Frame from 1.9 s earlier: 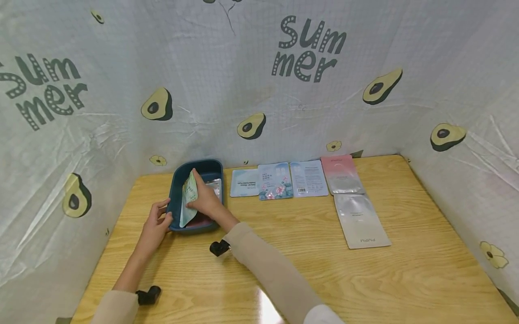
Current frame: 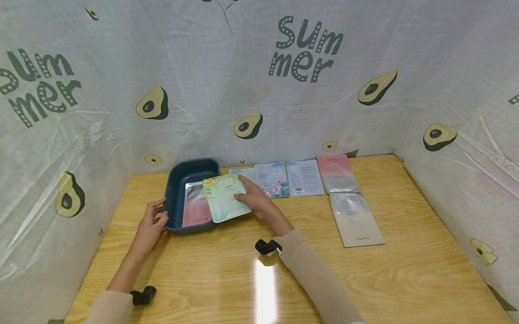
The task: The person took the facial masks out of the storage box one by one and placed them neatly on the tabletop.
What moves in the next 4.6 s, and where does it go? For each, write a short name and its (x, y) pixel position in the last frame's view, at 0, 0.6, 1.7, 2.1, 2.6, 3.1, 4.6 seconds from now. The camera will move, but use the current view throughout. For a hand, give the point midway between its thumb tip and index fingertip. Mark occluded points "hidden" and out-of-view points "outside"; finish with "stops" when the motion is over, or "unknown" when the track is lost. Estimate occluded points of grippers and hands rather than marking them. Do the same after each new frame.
green floral facial mask packet: (227, 198) (228, 198) (229, 197) (244, 190) (266, 192) (291, 202) (311, 213)
right hand: (233, 185) (234, 184) (231, 190) (249, 184) (272, 185) (296, 192) (318, 206)

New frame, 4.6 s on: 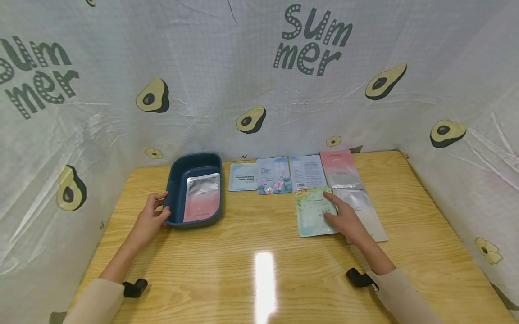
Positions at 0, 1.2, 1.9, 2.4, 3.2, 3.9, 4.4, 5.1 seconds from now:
right hand: (321, 203) (313, 196) (266, 181) (222, 172) (184, 165) (193, 177) (191, 178) (188, 180)

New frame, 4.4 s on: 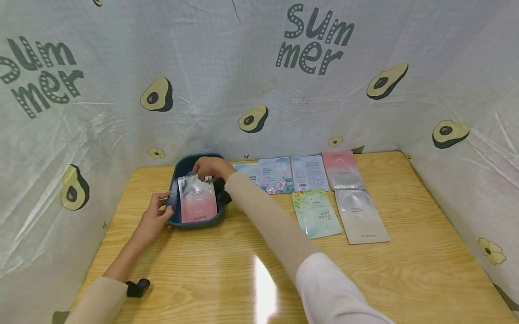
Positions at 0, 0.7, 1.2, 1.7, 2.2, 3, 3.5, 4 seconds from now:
pink and silver facial mask packet: (198, 198) (195, 197) (193, 196) (189, 194) (189, 195) (202, 185) (229, 183) (259, 199)
right hand: (194, 178) (191, 179) (198, 178) (190, 185) (188, 185) (203, 171) (232, 169) (262, 183)

